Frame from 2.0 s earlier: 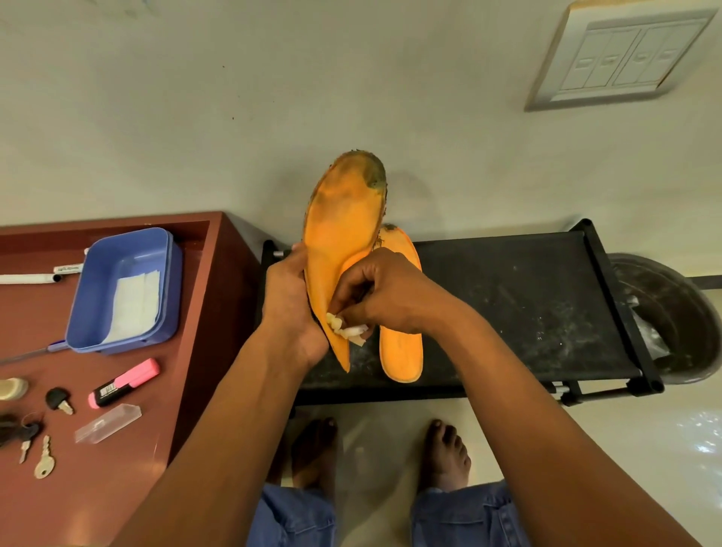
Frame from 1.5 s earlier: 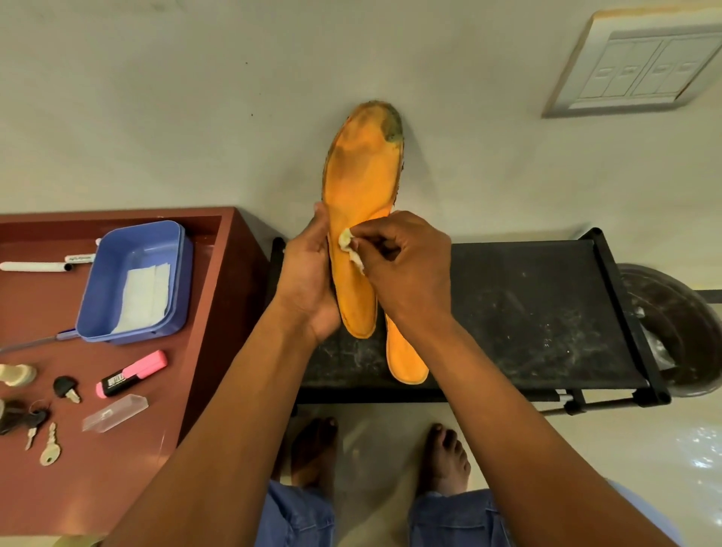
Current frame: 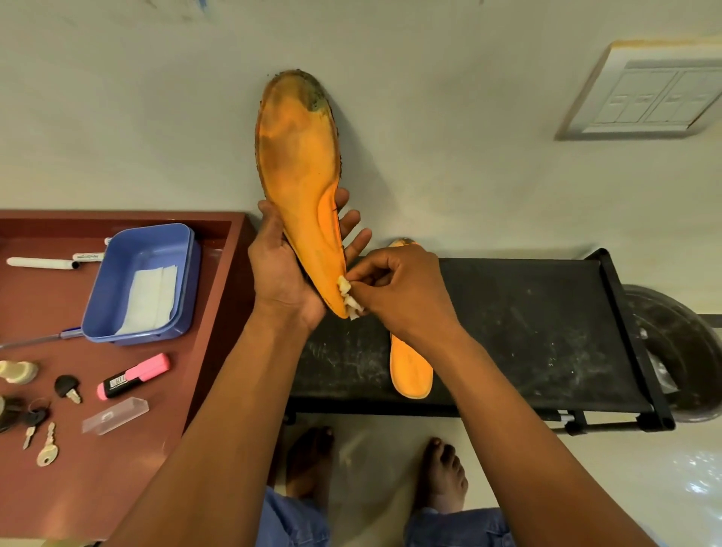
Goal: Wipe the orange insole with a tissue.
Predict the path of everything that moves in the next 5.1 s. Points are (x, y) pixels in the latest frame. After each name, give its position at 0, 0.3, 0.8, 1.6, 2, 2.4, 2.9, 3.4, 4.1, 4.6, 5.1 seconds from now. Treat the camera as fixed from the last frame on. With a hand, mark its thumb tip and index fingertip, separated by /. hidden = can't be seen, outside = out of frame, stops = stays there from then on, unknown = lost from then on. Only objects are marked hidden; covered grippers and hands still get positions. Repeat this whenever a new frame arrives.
stained orange insole with black underside: (302, 186) (329, 189) (354, 200) (353, 207) (382, 215) (335, 196) (299, 182) (285, 184) (306, 182) (311, 161) (316, 166)
crumpled white tissue: (350, 298) (346, 293) (348, 287) (338, 291) (376, 254) (353, 313) (343, 318) (344, 318) (355, 296) (350, 289) (348, 285)
left hand: (271, 201)/(333, 193) (289, 202)/(359, 202) (312, 209)/(380, 213) (310, 211)/(368, 214) (344, 215)/(400, 227) (294, 204)/(356, 201) (268, 200)/(326, 189) (258, 199)/(315, 185) (269, 200)/(335, 191) (278, 214)/(373, 221) (282, 213)/(363, 223)
right hand: (347, 284)/(345, 281) (348, 281)/(345, 276) (352, 276)/(349, 270) (343, 284)/(336, 276) (384, 245)/(382, 239) (352, 298)/(347, 295) (344, 302)/(339, 297) (341, 303)/(342, 297) (353, 283)/(352, 273) stops

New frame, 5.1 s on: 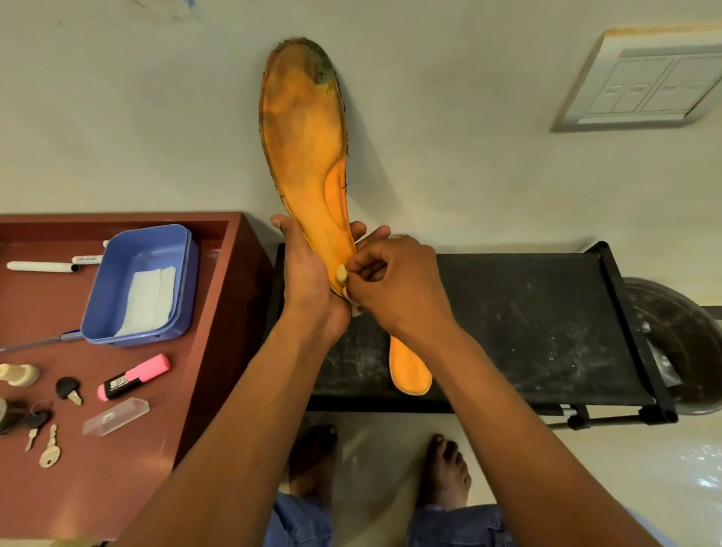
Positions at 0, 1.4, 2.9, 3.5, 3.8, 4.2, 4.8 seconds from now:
stained orange insole with black underside: (309, 164) (376, 180) (365, 283) (362, 286) (393, 297) (368, 289) (349, 267)
crumpled white tissue: (344, 282) (371, 262) (393, 247) (355, 248) (409, 215) (368, 253) (348, 270)
left hand: (276, 212)/(357, 219) (327, 216)/(388, 222) (332, 194)/(375, 182) (336, 200)/(380, 185) (372, 211)/(417, 207) (339, 200)/(385, 185) (293, 201)/(354, 174)
right hand: (348, 277)/(347, 270) (375, 247)/(374, 243) (395, 231)/(398, 226) (360, 240)/(359, 232) (420, 209)/(419, 202) (373, 244)/(374, 240) (349, 261)/(352, 259)

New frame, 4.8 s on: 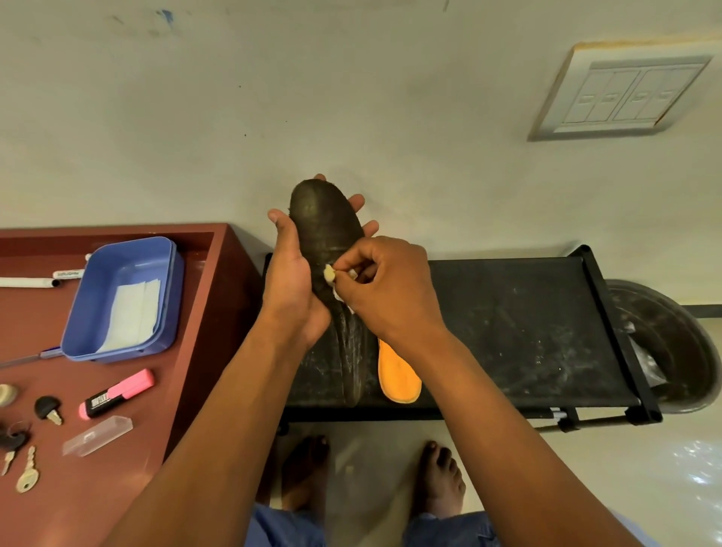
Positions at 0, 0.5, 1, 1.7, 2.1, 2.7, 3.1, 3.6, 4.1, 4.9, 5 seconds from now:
stained orange insole with black underside: (334, 276) (344, 282) (342, 281) (339, 276) (348, 278) (359, 289) (328, 274) (347, 258) (341, 272) (323, 252) (308, 253)
crumpled white tissue: (333, 280) (341, 279) (347, 278) (335, 283) (340, 271) (358, 268) (353, 302) (366, 276) (336, 271) (330, 287) (326, 315)
left hand: (276, 212)/(337, 184) (290, 209)/(372, 210) (286, 211)/(361, 194) (282, 211)/(359, 197) (293, 212)/(371, 201) (309, 214)/(380, 209) (266, 209)/(317, 188) (301, 213)/(377, 224) (292, 217)/(369, 234) (270, 210)/(359, 217) (247, 212)/(329, 206)
right hand: (334, 271)/(336, 268) (342, 262)/(341, 256) (349, 259)/(347, 257) (335, 262)/(335, 259) (343, 251)/(343, 246) (362, 250)/(358, 244) (347, 284)/(346, 279) (360, 256)/(361, 250) (342, 264)/(339, 259) (331, 271)/(328, 266) (321, 297)/(316, 292)

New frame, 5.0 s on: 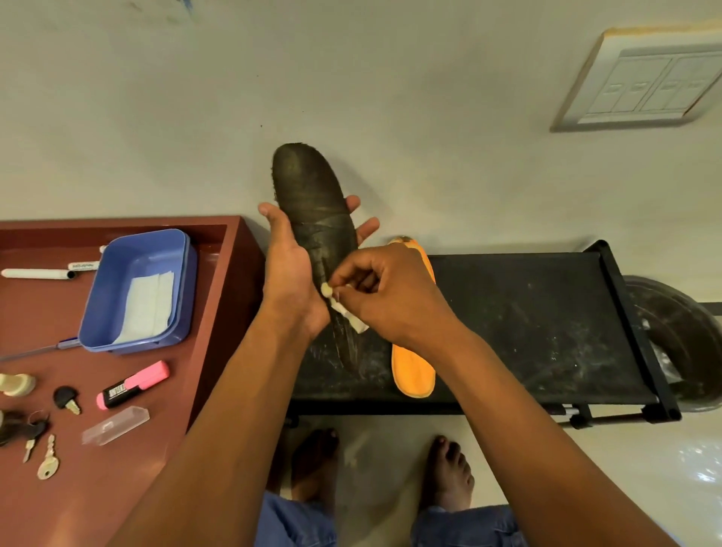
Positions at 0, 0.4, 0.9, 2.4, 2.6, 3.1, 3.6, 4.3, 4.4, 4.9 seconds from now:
stained orange insole with black underside: (325, 246) (362, 249) (360, 254) (359, 243) (336, 246) (338, 247) (367, 245) (301, 195) (296, 196) (322, 199)
crumpled white tissue: (343, 309) (363, 258) (366, 264) (363, 253) (350, 296) (354, 300) (374, 262) (321, 298) (324, 307) (336, 299)
left hand: (264, 203)/(345, 198) (313, 207)/(389, 223) (310, 212)/(387, 224) (309, 212)/(387, 216) (277, 211)/(358, 212) (279, 210)/(355, 211) (335, 220)/(389, 219) (267, 208)/(318, 201) (263, 212)/(325, 207) (290, 213)/(346, 210)
right hand: (338, 290)/(332, 286) (369, 249)/(366, 244) (368, 246)/(365, 242) (371, 245)/(368, 240) (345, 275)/(342, 271) (350, 279)/(346, 276) (376, 240)/(374, 236) (328, 298)/(315, 280) (325, 303)/(316, 285) (335, 285)/(324, 278)

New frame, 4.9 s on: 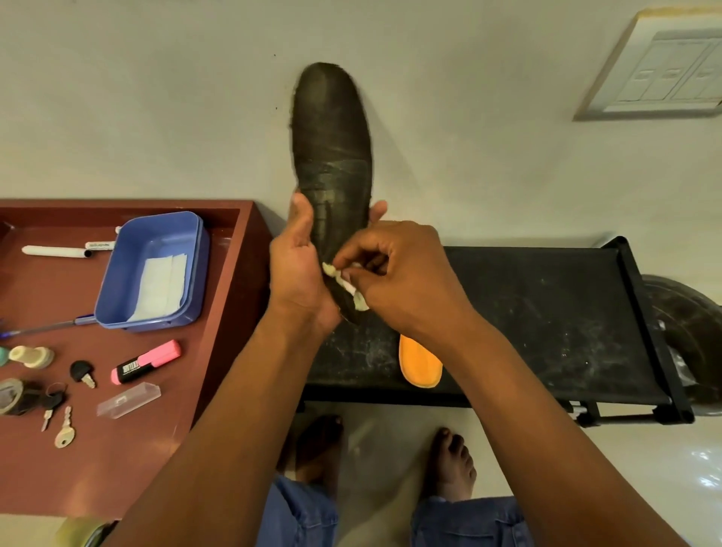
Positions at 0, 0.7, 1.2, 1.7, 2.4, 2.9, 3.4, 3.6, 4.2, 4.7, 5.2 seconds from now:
stained orange insole with black underside: (335, 184) (323, 178) (352, 184) (381, 194) (374, 193) (386, 216) (387, 223) (377, 217) (385, 209) (361, 203) (323, 193)
crumpled white tissue: (346, 285) (349, 280) (358, 255) (377, 235) (376, 223) (392, 225) (387, 234) (378, 235) (389, 230) (372, 240) (361, 261)
left hand: (303, 197)/(359, 196) (296, 196)/(361, 194) (323, 196)/(386, 201) (355, 205)/(409, 203) (347, 200)/(399, 197) (363, 216)/(420, 218) (365, 219)/(418, 223) (359, 212)/(415, 219) (368, 211)/(420, 219) (337, 205)/(396, 207) (299, 195)/(357, 184)
right hand: (346, 271)/(335, 263) (348, 263)/(344, 258) (360, 246)/(357, 239) (384, 222)/(383, 214) (386, 216)/(385, 212) (397, 217)/(397, 210) (393, 229)/(390, 222) (382, 227)/(381, 222) (398, 216)/(396, 212) (379, 233)/(380, 230) (364, 247)/(361, 242)

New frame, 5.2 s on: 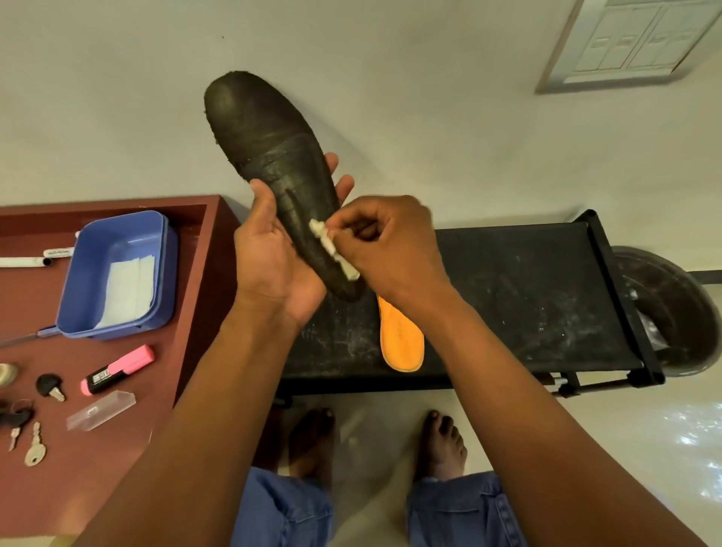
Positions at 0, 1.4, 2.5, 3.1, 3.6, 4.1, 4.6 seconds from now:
stained orange insole with black underside: (288, 180) (281, 175) (336, 179) (372, 202) (340, 197) (279, 188) (270, 186)
crumpled white tissue: (333, 248) (334, 237) (340, 207) (395, 186) (342, 251) (334, 286) (337, 271)
left hand: (262, 183)/(323, 169) (244, 183)/(303, 163) (309, 191)/(359, 185) (358, 203)/(391, 188) (312, 196)/(366, 198) (251, 192)/(306, 173) (238, 194)/(296, 172)
right hand: (335, 234)/(331, 228) (332, 223)/(334, 220) (352, 195)/(353, 193) (404, 175)/(402, 173) (342, 235)/(340, 229) (328, 268)/(324, 264) (329, 258)/(327, 255)

